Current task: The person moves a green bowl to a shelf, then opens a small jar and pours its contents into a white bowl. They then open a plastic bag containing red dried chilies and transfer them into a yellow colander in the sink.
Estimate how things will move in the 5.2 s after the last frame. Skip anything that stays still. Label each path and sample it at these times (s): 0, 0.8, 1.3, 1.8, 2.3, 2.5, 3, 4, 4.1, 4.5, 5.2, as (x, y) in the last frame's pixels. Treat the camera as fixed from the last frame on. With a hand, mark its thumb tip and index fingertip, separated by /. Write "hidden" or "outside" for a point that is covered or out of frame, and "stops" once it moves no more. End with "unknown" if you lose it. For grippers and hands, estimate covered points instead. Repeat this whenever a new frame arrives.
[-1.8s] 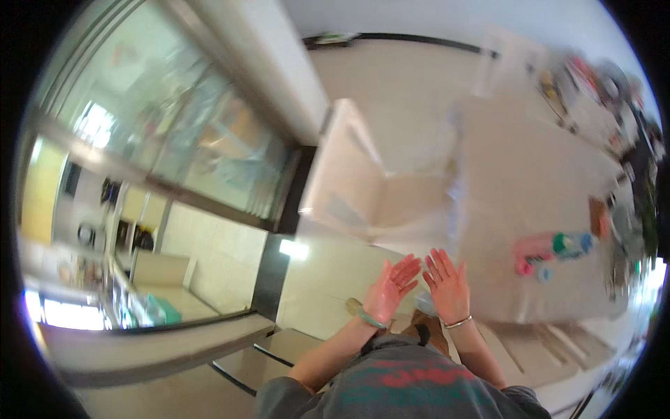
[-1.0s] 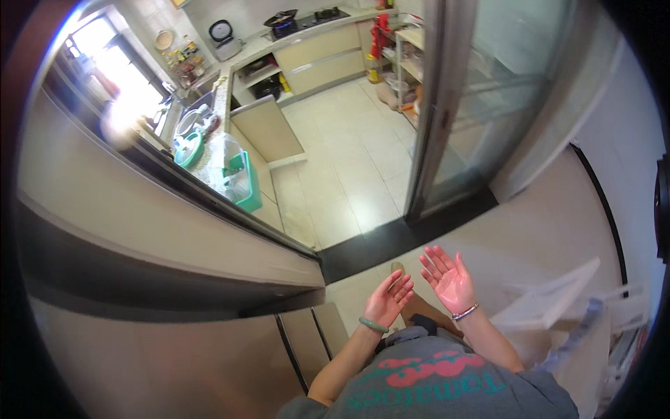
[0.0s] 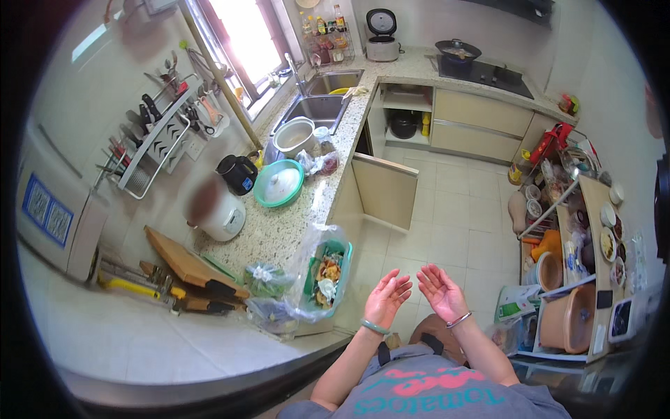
green plastic basin: (280, 183) (280, 183) (280, 183) (293, 192) (287, 184) (285, 180) (286, 169) (321, 101) (322, 102) (326, 105) (404, 101)
white ceramic pot lid: (281, 185) (281, 185) (298, 190) (281, 188) (281, 242) (286, 245) (288, 251) (285, 234) (285, 234) (285, 234) hidden
left hand: (391, 281)/(395, 271) (336, 198)/(335, 195) (297, 198)/(287, 199) (283, 203)/(275, 206) (281, 254)/(275, 258) (287, 256)/(279, 259) (289, 259)/(280, 262) (302, 120)/(307, 120) (303, 115)/(310, 115) (305, 119)/(313, 119) (393, 114)/(384, 109)
right hand: (445, 269)/(430, 266) (399, 179)/(393, 183) (342, 173)/(341, 180) (317, 201)/(324, 212) (315, 192)/(316, 198) (316, 189)/(318, 196) (319, 178)/(320, 186) (344, 111)/(347, 100) (347, 113)/(348, 96) (351, 115)/(351, 99) (417, 123)/(414, 130)

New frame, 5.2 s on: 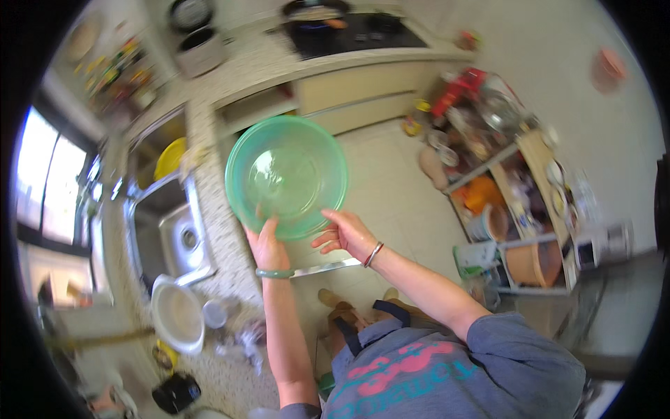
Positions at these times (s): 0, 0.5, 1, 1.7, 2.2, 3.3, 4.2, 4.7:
green plastic basin: (287, 178) (465, 220) (477, 224) (474, 221) (479, 222) (490, 216) stops
left hand: (275, 215)/(246, 197) (439, 237)/(427, 222) (460, 233)/(451, 222) (462, 229)/(453, 220) (467, 232)/(458, 223) (467, 240)/(463, 240) (417, 187)/(414, 188) (316, 170)/(302, 175)
right hand: (326, 209)/(319, 216) (484, 244)/(474, 240) (487, 249)/(479, 250) (491, 241)/(483, 248) (494, 243)/(488, 242) (497, 234)/(490, 234) (438, 174)/(427, 181) (346, 134)/(338, 142)

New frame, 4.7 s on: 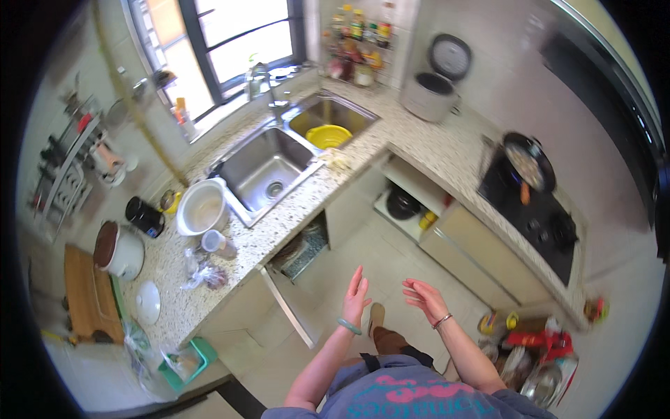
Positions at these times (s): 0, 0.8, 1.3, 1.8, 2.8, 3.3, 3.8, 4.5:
beige dishcloth: (335, 159) (336, 161) (265, 208) (310, 172) (327, 183) (338, 166) stops
small clear plastic jar: (219, 244) (219, 244) (219, 244) (219, 244) (219, 244) (219, 244) (227, 258) (269, 207)
clear plastic jar lid: (213, 241) (213, 241) (213, 241) (213, 241) (213, 241) (213, 241) (221, 254) (249, 171)
left hand: (366, 278)/(360, 266) (305, 218)/(304, 215) (265, 223)/(253, 223) (322, 191)/(311, 184) (296, 197)/(295, 195) (246, 207)/(241, 203) (243, 255)/(215, 264) (280, 206)/(268, 201)
right hand: (417, 284)/(409, 281) (352, 175)/(344, 166) (270, 238)/(258, 228) (321, 188)/(309, 183) (341, 180)/(339, 179) (260, 201)/(256, 200) (233, 257)/(210, 246) (252, 181)/(241, 172)

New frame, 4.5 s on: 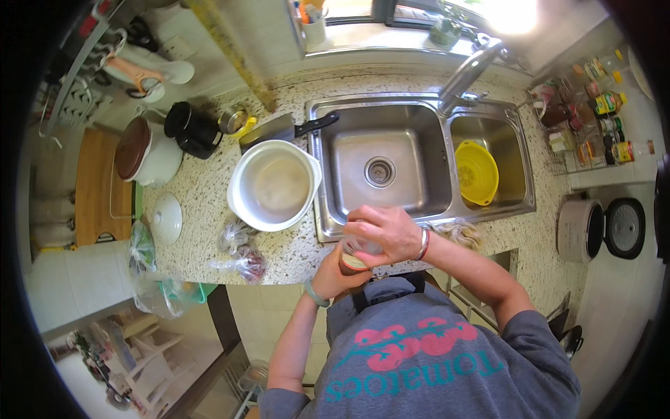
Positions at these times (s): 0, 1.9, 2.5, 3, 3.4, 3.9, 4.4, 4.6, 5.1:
small clear plastic jar: (355, 258) (408, 195) (439, 200) (435, 195) (435, 189) (446, 183) (449, 181) (446, 182) (450, 193)
clear plastic jar lid: (361, 243) (404, 171) (448, 182) (440, 177) (438, 172) (447, 163) (445, 161) (440, 164) (446, 173)
brown dried herb slices: hidden hidden hidden hidden hidden (459, 183) (472, 176) (477, 173) (467, 174)
left hand: (367, 275)/(359, 243) (399, 215)/(410, 172) (425, 209)/(445, 186) (420, 209)/(441, 178) (418, 205)/(442, 173) (444, 199)/(452, 164) (448, 200)/(452, 164) (447, 202)/(447, 167) (450, 213)/(451, 176)
right hand: (356, 250)/(349, 228) (449, 226)/(427, 202) (443, 226)/(419, 205) (441, 207)/(421, 194) (448, 209)/(430, 194) (478, 200)/(462, 191) (497, 188)/(482, 181) (489, 180)/(481, 172) (483, 182)/(488, 170)

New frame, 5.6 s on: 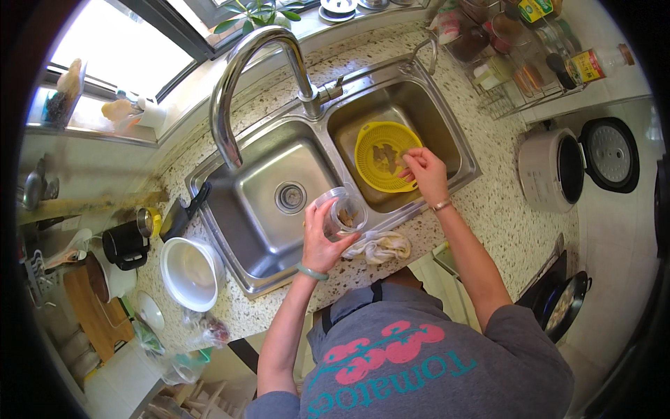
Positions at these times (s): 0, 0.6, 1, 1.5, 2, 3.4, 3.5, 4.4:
small clear plastic jar: (344, 216) (332, 245) (299, 292) (241, 347) (226, 370) (211, 374) (210, 381) (194, 383)
clear plastic jar lid: (330, 199) (320, 224) (287, 272) (194, 365) (188, 385) (180, 388) (180, 394) (161, 385)
left hand: (357, 236)/(335, 201) (346, 251)/(327, 217) (339, 295)/(312, 250) (294, 339)/(284, 296) (287, 354)/(275, 322) (264, 353)/(235, 330) (266, 367)/(244, 338) (234, 366)/(228, 341)
right hand: (406, 158)/(403, 157) (346, 249)/(347, 243) (330, 227)/(320, 215) (260, 322)/(238, 303) (252, 348)/(227, 341) (233, 358)/(216, 346) (238, 368)/(221, 355) (203, 365)/(190, 336)

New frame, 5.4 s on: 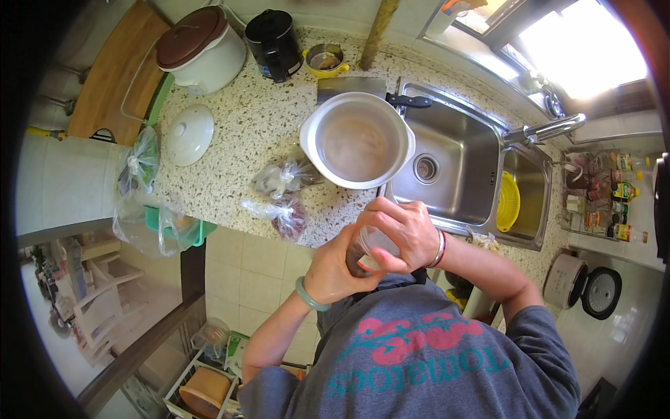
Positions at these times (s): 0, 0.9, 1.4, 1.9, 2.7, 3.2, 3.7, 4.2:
small clear plastic jar: (366, 253) (254, 207) (222, 192) (225, 194) (248, 181) stops
clear plastic jar lid: (379, 240) (246, 196) (217, 186) (221, 190) (235, 181) stops
plastic bag of red dried chilies: (284, 217) (284, 217) (280, 217) (348, 219) (403, 227) (444, 225) (466, 243) (472, 232)
left hand: (381, 274)/(370, 225) (346, 275)/(336, 234) (249, 189)/(214, 178) (250, 189)/(220, 183) (367, 225)/(359, 201) (432, 230)/(430, 212) (461, 228)/(465, 221) (463, 228)/(469, 223)
right hand: (373, 252)/(367, 225) (303, 277)/(285, 253) (285, 224)/(285, 208) (369, 219)/(360, 214) (422, 216)/(411, 213) (471, 223)/(471, 217) (478, 236)/(477, 227) (480, 240)/(480, 237)

